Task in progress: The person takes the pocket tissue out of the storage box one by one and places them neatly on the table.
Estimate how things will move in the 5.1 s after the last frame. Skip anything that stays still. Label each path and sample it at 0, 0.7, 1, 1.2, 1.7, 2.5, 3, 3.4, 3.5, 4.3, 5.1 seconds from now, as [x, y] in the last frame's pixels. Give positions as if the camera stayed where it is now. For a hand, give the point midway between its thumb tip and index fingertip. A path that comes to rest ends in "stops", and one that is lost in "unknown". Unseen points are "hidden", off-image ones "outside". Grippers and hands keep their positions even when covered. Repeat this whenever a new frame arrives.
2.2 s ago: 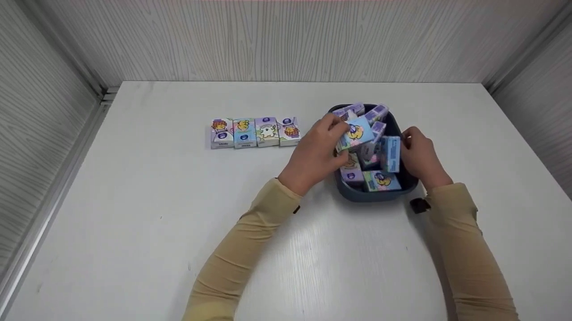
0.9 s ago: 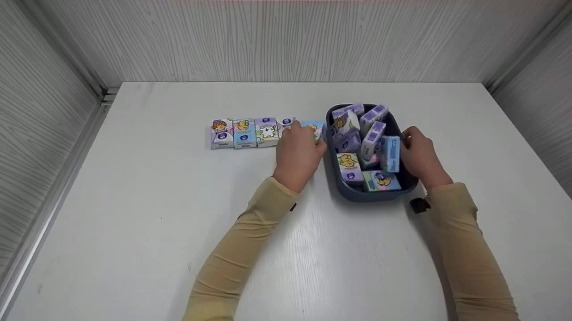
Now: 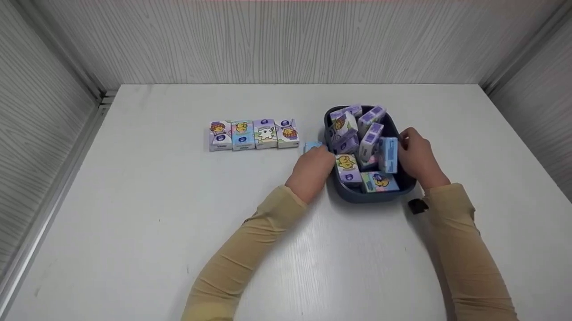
blue tissue pack with yellow cartoon: [313, 149] [312, 134] [309, 130] [307, 128] [306, 126] [307, 130] stops
purple tissue pack with yellow cartoon: [348, 168] [348, 168] [348, 168] [348, 168] [348, 168] [348, 168] hidden hidden hidden [364, 157] [361, 152]
left hand: [322, 158] [317, 143] [314, 137] [313, 134] [310, 134] [327, 124] [355, 163] [354, 171] [354, 168] [369, 159] [363, 149]

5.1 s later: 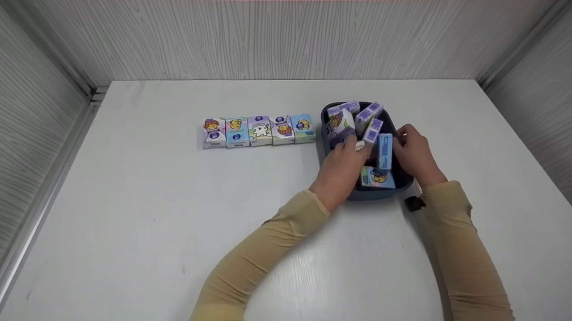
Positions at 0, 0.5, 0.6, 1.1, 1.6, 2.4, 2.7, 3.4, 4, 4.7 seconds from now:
purple tissue pack with yellow cartoon: [357, 149] [365, 140] [366, 139] [329, 150] [282, 185] [258, 175] [254, 175] [217, 157] stops
left hand: [360, 146] [359, 134] [360, 132] [323, 146] [279, 166] [270, 185] [264, 187] [229, 164] [221, 157] [254, 164]

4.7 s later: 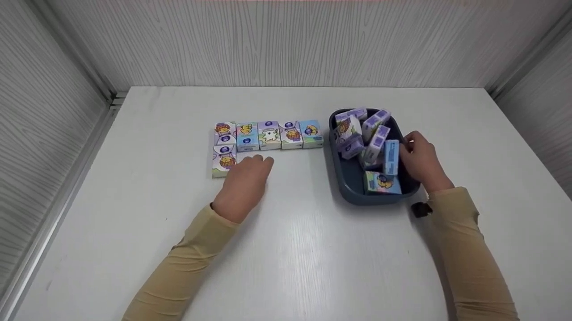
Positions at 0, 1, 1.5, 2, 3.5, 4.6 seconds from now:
left hand: [263, 167] [353, 133] stops

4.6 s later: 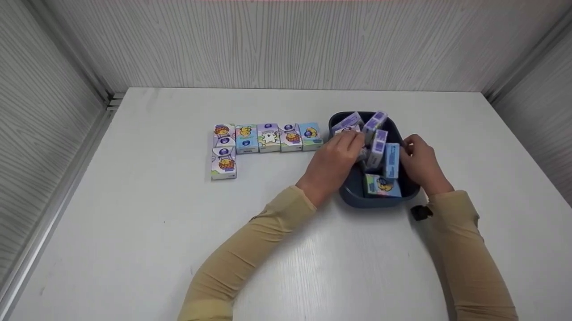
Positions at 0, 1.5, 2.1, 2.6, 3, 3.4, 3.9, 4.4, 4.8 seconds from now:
purple tissue pack with cartoon girl: [349, 136] [270, 176] [249, 164] stops
left hand: [354, 136] [279, 182] [258, 178] [258, 175] [275, 175] [320, 168] [372, 161] [375, 156] [376, 157]

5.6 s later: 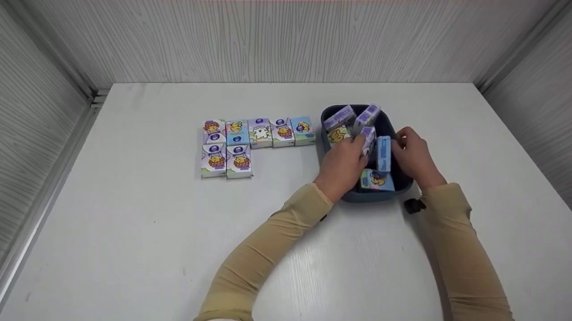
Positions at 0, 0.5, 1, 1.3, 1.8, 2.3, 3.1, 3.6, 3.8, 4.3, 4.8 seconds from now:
purple tissue pack with white cartoon: [366, 141] [363, 137] [355, 128] [353, 125] [330, 145] [303, 176] [298, 182] [284, 173] [278, 170] [264, 161] [262, 159]
left hand: [362, 144] [356, 129] [355, 121] [354, 118] [331, 137] [302, 156] [293, 160] [306, 179] [300, 176] [285, 167] [282, 163]

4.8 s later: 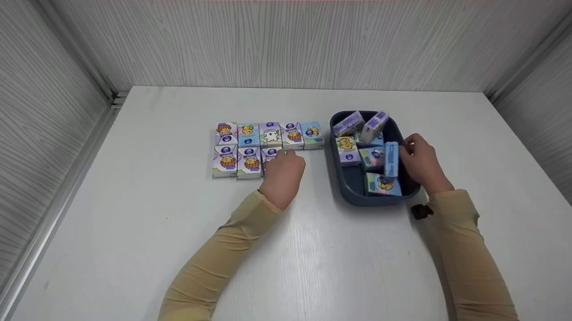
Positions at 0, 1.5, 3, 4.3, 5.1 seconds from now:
left hand: [291, 166] [366, 171] [371, 177] [366, 183] [363, 178]

